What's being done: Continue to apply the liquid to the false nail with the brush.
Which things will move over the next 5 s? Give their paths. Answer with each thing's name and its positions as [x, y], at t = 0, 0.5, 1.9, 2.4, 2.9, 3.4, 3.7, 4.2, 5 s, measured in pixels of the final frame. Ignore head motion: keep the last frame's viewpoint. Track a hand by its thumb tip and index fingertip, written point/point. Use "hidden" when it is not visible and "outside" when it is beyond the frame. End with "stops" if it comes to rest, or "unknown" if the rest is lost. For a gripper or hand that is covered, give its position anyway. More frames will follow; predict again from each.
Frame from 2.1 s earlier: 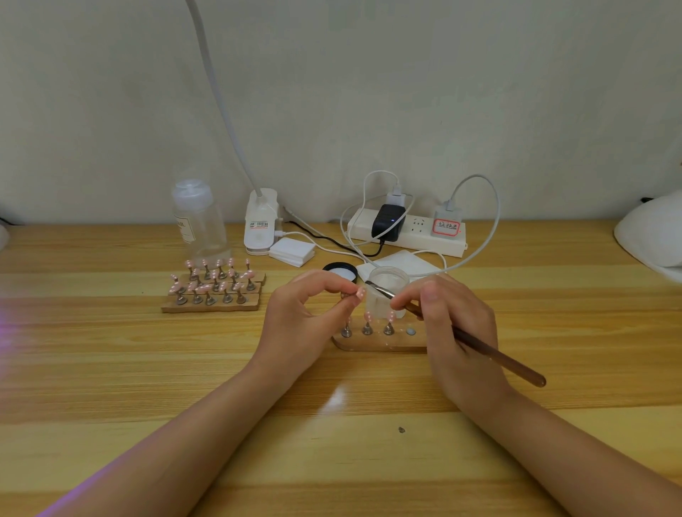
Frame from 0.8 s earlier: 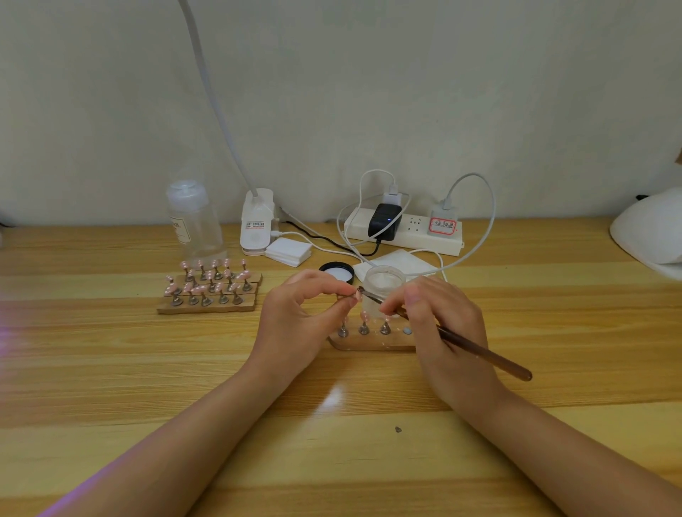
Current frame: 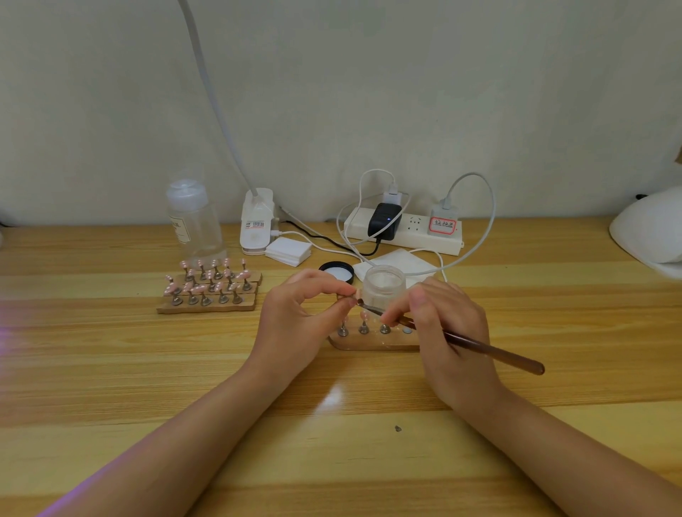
brown-handled nail brush: [452, 337] [449, 329] [451, 338] [445, 334] [443, 331] [460, 332] [449, 328] [465, 326] [438, 334]
right hand: [418, 285]/[386, 322] [421, 277]/[383, 306] [417, 282]/[383, 319] [412, 282]/[382, 313] [412, 280]/[380, 307] [431, 280]/[392, 312] [420, 277]/[383, 306] [439, 273]/[395, 301] [400, 287]/[376, 309]

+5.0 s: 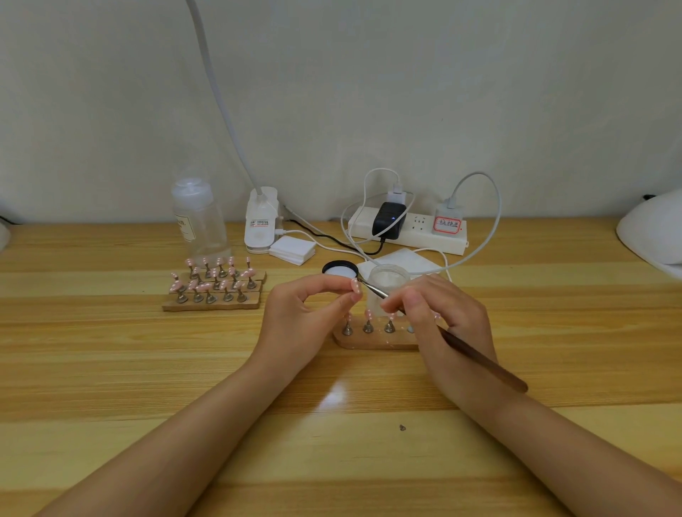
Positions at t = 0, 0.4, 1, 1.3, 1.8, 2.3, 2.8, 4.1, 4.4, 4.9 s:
brown-handled nail brush: [443, 334] [452, 343] [450, 344] [440, 331] [468, 331] [462, 338] [455, 336] [454, 343] [447, 333] [456, 337]
right hand: [405, 286]/[381, 308] [413, 283]/[387, 322] [409, 290]/[385, 323] [405, 283]/[379, 305] [434, 275]/[401, 308] [428, 284]/[396, 320] [420, 282]/[391, 320] [420, 289]/[388, 324] [416, 284]/[388, 311] [422, 283]/[390, 314]

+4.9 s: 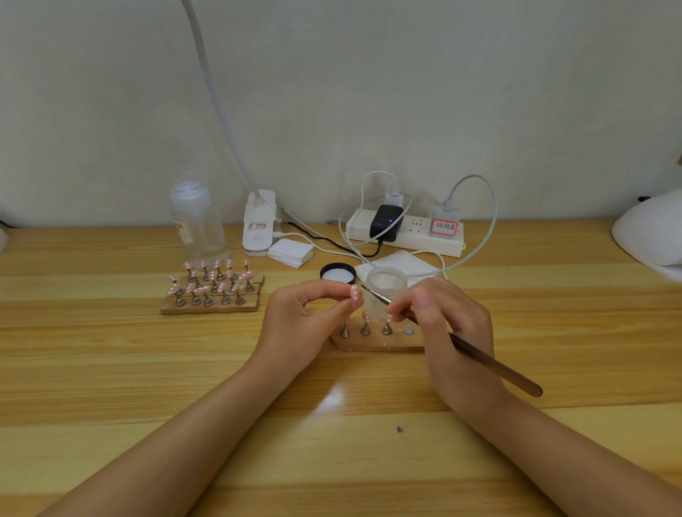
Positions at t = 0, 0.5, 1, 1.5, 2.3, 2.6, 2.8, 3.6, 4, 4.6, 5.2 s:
brown-handled nail brush: [452, 339] [449, 352] [427, 321] [444, 313] [462, 318] [475, 309] [469, 312] [477, 295] [442, 321] [467, 274] [401, 243]
pink false nail on metal stand: [354, 294] [354, 293] [368, 300] [387, 294] [412, 321] [396, 321] stops
pink false nail on metal stand: [430, 320] [430, 320] [430, 320] [430, 320] [430, 320] [430, 320] [422, 319] [426, 287] [392, 299] [353, 287] [348, 283]
left hand: [360, 300]/[362, 288] [361, 299]/[365, 283] [370, 312]/[375, 287] [385, 321]/[380, 286] [386, 345]/[375, 300] [375, 342]/[364, 299] [370, 342]/[358, 298] [375, 340]/[366, 297] [384, 317]/[384, 298] [356, 298]/[360, 286] [358, 293]/[365, 277]
right hand: [417, 286]/[387, 316] [402, 298]/[381, 331] [362, 310]/[373, 285] [379, 294]/[388, 281] [405, 324]/[412, 310] [416, 319]/[421, 299] [411, 326]/[417, 305] [411, 292]/[423, 276] [375, 310]/[384, 290] [417, 232]/[393, 231] [359, 246]/[392, 265]

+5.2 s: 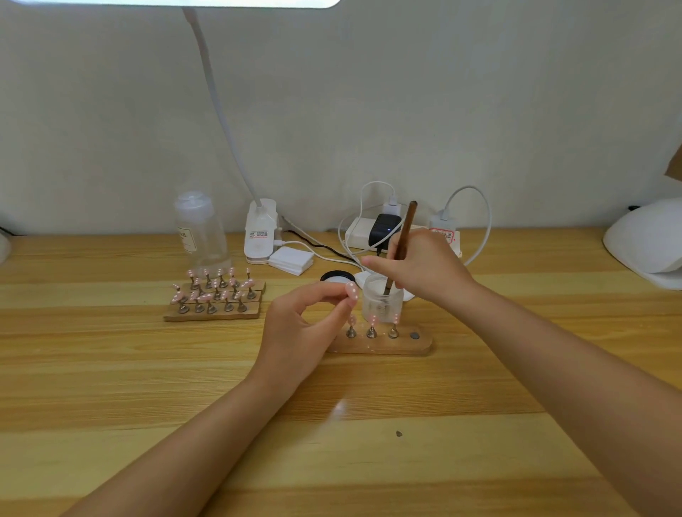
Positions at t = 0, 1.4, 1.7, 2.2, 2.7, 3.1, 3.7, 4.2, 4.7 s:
brown-handled nail brush: [400, 252] [472, 279] [478, 312] [452, 313] [457, 316] [465, 314] [471, 313] [469, 312] [456, 312]
right hand: [359, 254]/[390, 273] [436, 244]/[423, 264] [430, 257]/[409, 291] [409, 262]/[384, 296] [409, 267]/[387, 303] [426, 262]/[392, 299] [425, 260]/[397, 307] [423, 259]/[396, 309] [415, 262]/[384, 303]

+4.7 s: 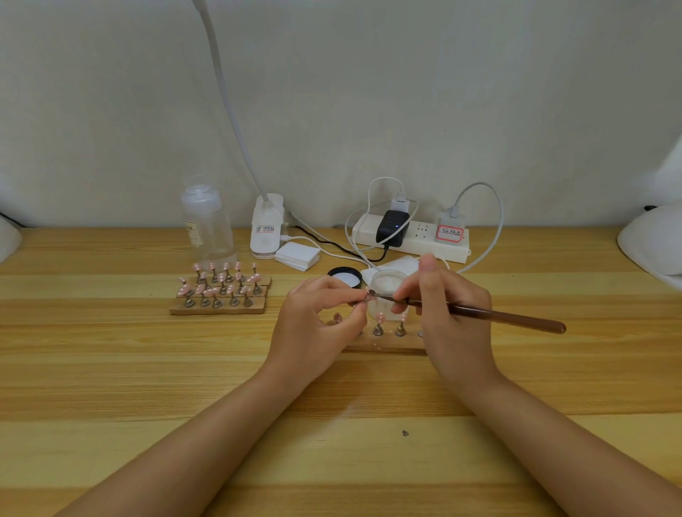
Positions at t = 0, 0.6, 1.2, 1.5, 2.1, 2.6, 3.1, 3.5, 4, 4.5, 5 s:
brown-handled nail brush: [467, 310] [475, 317] [466, 331] [477, 333] [472, 338] [463, 341] [457, 334] [467, 335] [464, 338] [459, 330] [469, 325]
right hand: [425, 258]/[392, 300] [413, 266]/[406, 293] [412, 278]/[392, 309] [426, 278]/[400, 311] [414, 282]/[395, 317] [412, 282]/[390, 323] [411, 280]/[388, 312] [424, 279]/[396, 310] [421, 284]/[391, 324] [423, 277]/[387, 308] [440, 272]/[398, 302]

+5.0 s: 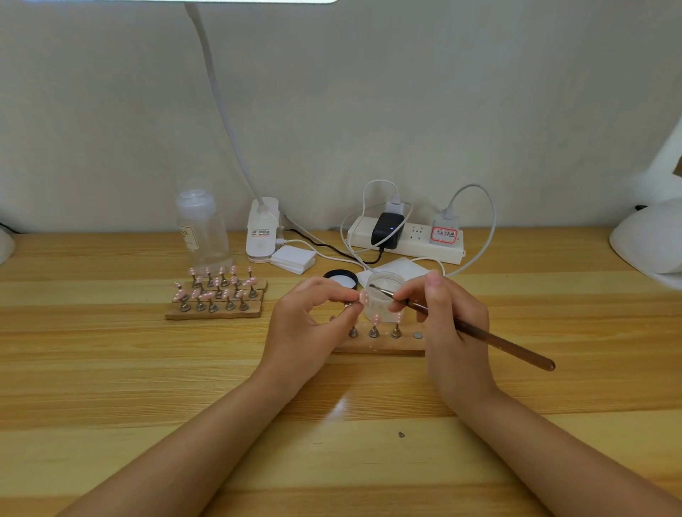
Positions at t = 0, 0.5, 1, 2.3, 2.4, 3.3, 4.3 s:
brown-handled nail brush: [462, 326] [464, 331] [455, 335] [471, 333] [464, 331] [444, 328] [465, 326]
right hand: [433, 274]/[393, 304] [426, 282]/[387, 321] [418, 278]/[386, 302] [432, 277]/[396, 312] [428, 275]/[393, 303] [409, 276]/[378, 306] [428, 273]/[391, 311]

